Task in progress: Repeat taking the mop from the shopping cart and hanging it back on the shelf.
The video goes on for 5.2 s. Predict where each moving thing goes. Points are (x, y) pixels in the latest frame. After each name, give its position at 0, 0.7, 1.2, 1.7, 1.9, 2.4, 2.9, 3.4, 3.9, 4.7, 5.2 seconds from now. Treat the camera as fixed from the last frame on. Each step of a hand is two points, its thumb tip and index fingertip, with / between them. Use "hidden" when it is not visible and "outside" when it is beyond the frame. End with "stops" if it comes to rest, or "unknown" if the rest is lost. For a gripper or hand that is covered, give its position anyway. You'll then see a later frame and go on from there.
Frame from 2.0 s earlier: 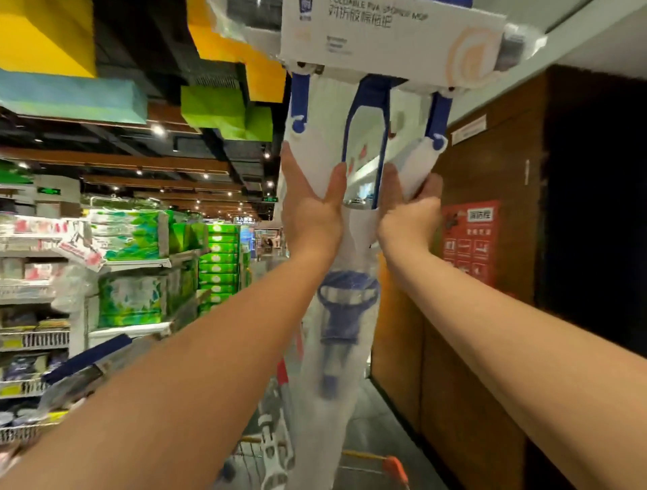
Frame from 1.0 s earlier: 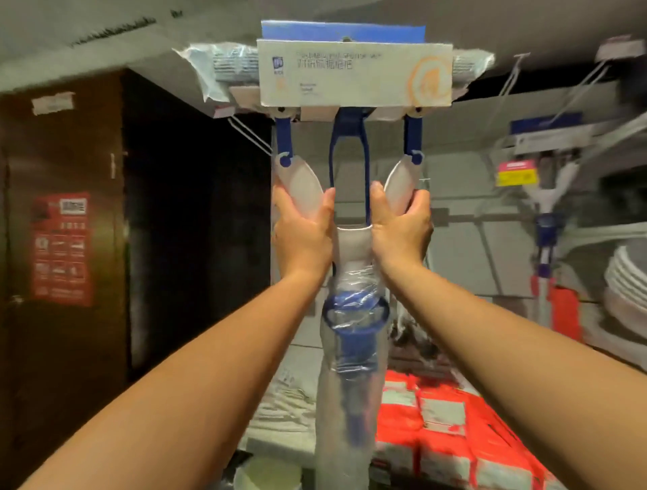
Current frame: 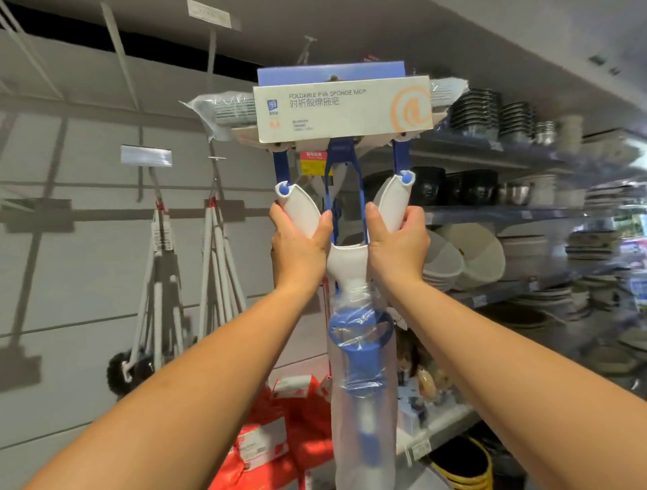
blue and white sponge mop: (351, 275) (372, 244) (361, 228) (361, 202) (363, 189) (351, 172) (346, 184) (343, 188) (345, 177) (351, 176) (342, 182)
left hand: (326, 210)/(288, 203) (372, 200)/(344, 193) (359, 190)/(335, 182) (364, 165)/(342, 159) (367, 153)/(346, 149) (359, 138)/(338, 133) (352, 154)/(332, 146) (351, 159)/(334, 151) (356, 147)/(338, 135) (359, 144)/(337, 134) (344, 152)/(325, 147)
right hand: (370, 203)/(391, 212) (396, 197)/(406, 204) (382, 189)/(390, 195) (383, 165)/(387, 172) (385, 154)/(390, 161) (375, 139)/(379, 144) (366, 154)/(372, 159) (366, 158)/(370, 164) (371, 150)/(373, 156) (376, 145)/(378, 152) (360, 153)/(366, 158)

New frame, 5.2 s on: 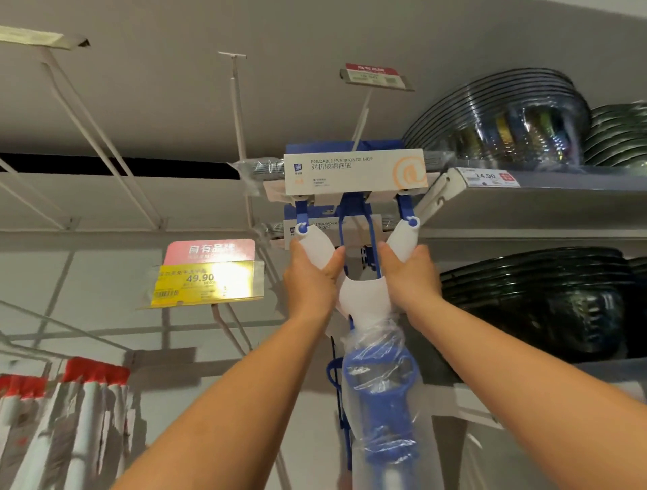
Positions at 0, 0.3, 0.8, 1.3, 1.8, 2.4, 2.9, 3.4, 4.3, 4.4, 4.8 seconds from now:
blue and white sponge mop: (366, 303) (353, 309) (346, 318) (348, 321) (359, 336) (359, 336) (359, 336) hidden hidden hidden hidden
left hand: (340, 243)/(306, 240) (334, 255)/(304, 246) (337, 276)/(306, 272) (329, 311)/(313, 298) (306, 382)/(295, 376) (276, 483)/outside outside unknown
right hand: (380, 241)/(402, 252) (366, 257)/(387, 266) (361, 273)/(382, 276) (358, 295)/(375, 303) (348, 370)/(362, 356) (374, 461)/(379, 430) outside unknown

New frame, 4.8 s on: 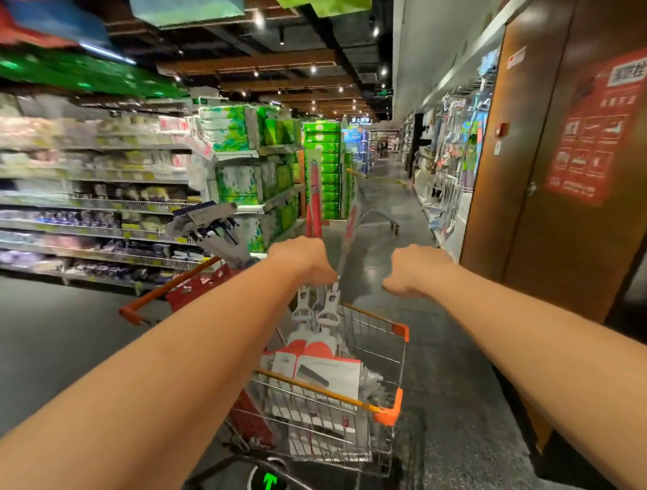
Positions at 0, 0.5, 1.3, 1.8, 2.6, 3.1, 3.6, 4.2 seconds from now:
blue and white sponge mop: (231, 248) (231, 248) (231, 248) (231, 248) (235, 259) (231, 237) (222, 179) (208, 133)
left hand: (331, 272)/(315, 271) (259, 267)/(245, 263) (220, 238)/(207, 233) (213, 229)/(203, 230) (218, 240)/(197, 239) (213, 215)/(192, 215) (207, 160)/(176, 151) (189, 98)/(152, 85)
right hand: (391, 278)/(398, 272) (305, 264)/(314, 261) (251, 240)/(258, 240) (238, 226)/(244, 225) (234, 242)/(246, 239) (231, 217)/(241, 217) (221, 156)/(235, 156) (211, 95)/(231, 96)

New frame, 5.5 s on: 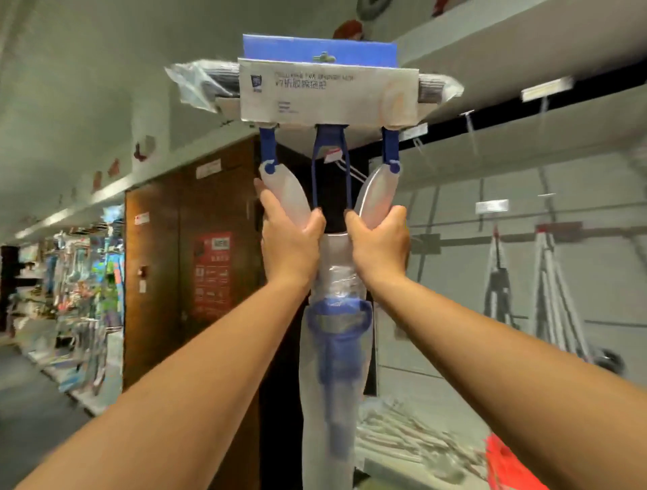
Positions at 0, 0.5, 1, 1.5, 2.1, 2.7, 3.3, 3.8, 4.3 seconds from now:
blue and white sponge mop: (336, 261) (503, 264) (626, 291) outside outside outside outside outside outside
left hand: (319, 205)/(262, 178) (485, 214)/(423, 193) (601, 238)/(528, 213) outside outside outside outside outside outside
right hand: (349, 205)/(374, 213) (518, 213)/(556, 217) outside outside outside outside outside outside outside

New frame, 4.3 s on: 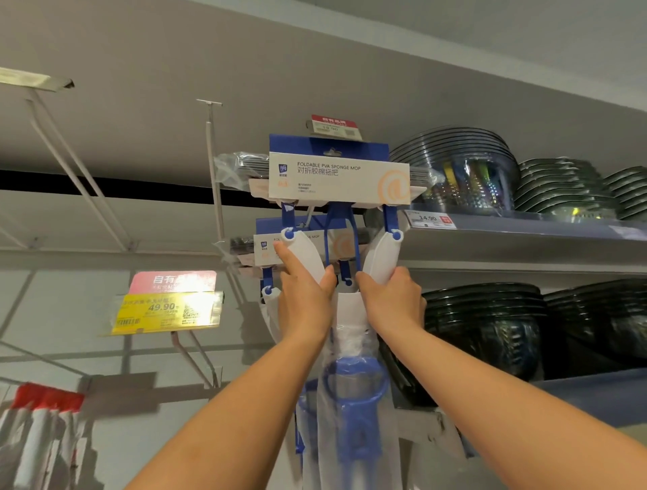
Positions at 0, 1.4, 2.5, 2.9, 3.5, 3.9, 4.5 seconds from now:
blue and white sponge mop: (349, 315) (343, 324) (316, 339) (320, 343) (325, 363) stops
left hand: (327, 261)/(271, 237) (317, 275)/(265, 248) (296, 296)/(253, 274) (306, 304)/(262, 284) (284, 383)/(271, 371) outside unknown
right hand: (360, 269)/(385, 273) (352, 278)/(371, 282) (324, 303)/(341, 303) (323, 304)/(344, 308) (343, 378)/(348, 370) outside unknown

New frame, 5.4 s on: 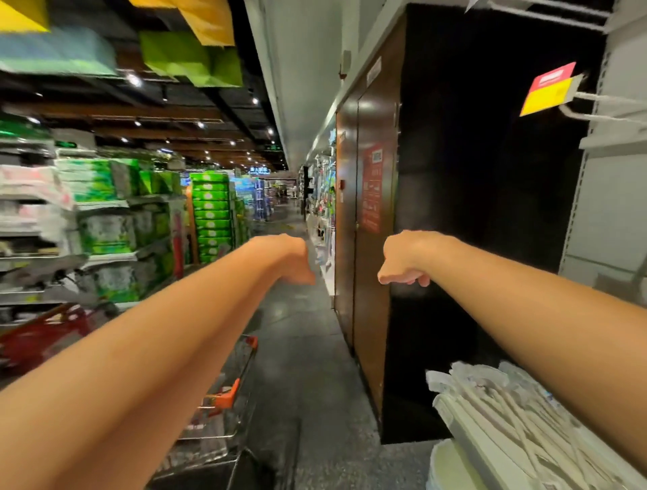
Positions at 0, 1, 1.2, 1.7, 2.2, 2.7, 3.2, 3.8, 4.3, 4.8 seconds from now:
blue and white sponge mop: (56, 283) (56, 283) (56, 283) (56, 283) (56, 283) (56, 283) (56, 283) (76, 298) (79, 302) (61, 247)
left hand: (313, 275)/(294, 276) (53, 286)/(35, 290) (55, 288)/(39, 288) (54, 288)/(39, 292) (43, 294)/(29, 299) (3, 290)/outside (23, 285)/(12, 288) (60, 289)/(38, 287) (64, 292)/(48, 293) (47, 233)/(30, 230)
right hand: (383, 275)/(402, 278) (118, 290)/(130, 289) (104, 285)/(119, 283) (105, 278)/(117, 279) (86, 284)/(96, 284) (40, 289)/(49, 289) (52, 287)/(64, 287) (75, 287)/(90, 283) (80, 290)/(87, 291) (65, 232)/(72, 232)

